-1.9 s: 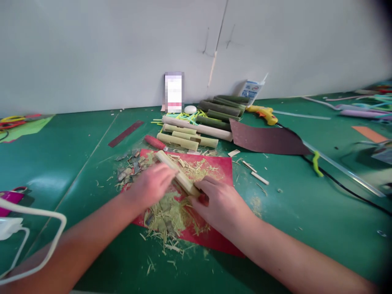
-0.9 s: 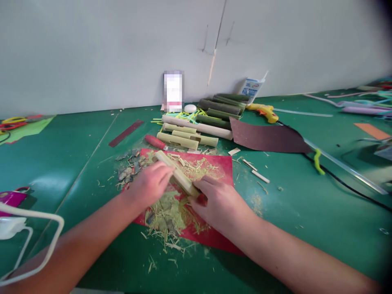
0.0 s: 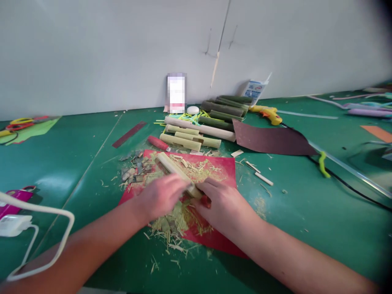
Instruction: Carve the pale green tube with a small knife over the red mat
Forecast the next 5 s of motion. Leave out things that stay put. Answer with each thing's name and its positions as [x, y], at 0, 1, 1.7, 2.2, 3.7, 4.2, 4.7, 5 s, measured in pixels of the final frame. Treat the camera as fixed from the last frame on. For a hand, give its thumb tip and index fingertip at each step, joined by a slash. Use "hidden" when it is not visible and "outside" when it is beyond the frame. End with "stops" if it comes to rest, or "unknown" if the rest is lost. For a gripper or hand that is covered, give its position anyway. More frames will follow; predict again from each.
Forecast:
pale green bamboo tube: [179, 173] [173, 166] [175, 168] [173, 167] [171, 168] [174, 169] [175, 170] [178, 172]
small dark scraping tool: [189, 187] [187, 189] [168, 169] [163, 165] [188, 189] [154, 158] [155, 164] [156, 158]
left hand: [182, 186]/[187, 183] [185, 188]/[192, 184] [168, 168]/[174, 164] [173, 173]/[178, 170] [177, 181]/[184, 181] [159, 161]/[164, 159] [159, 165]/[164, 160] [158, 158]/[163, 154]
right hand: [198, 198]/[198, 197] [195, 189]/[197, 188] [192, 188]/[198, 187] [191, 187]/[198, 188] [192, 189]/[197, 189] [193, 189]/[200, 190] [192, 187]/[199, 188] [195, 190]/[199, 186]

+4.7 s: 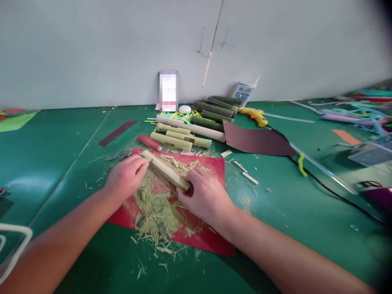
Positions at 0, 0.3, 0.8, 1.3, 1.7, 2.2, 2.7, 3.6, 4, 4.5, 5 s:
small dark scraping tool: [146, 164] [147, 158] [146, 156] [153, 163] [177, 184] [160, 168] [159, 167] [154, 163] [176, 186] [147, 157] hidden
left hand: [150, 165]/[155, 160] [150, 158]/[154, 154] [148, 156]/[152, 152] [158, 168]/[163, 165] [166, 178]/[172, 175] [163, 172]/[169, 168] [163, 171]/[169, 168] [162, 172]/[168, 170] [166, 179]/[171, 176] [157, 166]/[161, 165] [163, 173]/[168, 172]

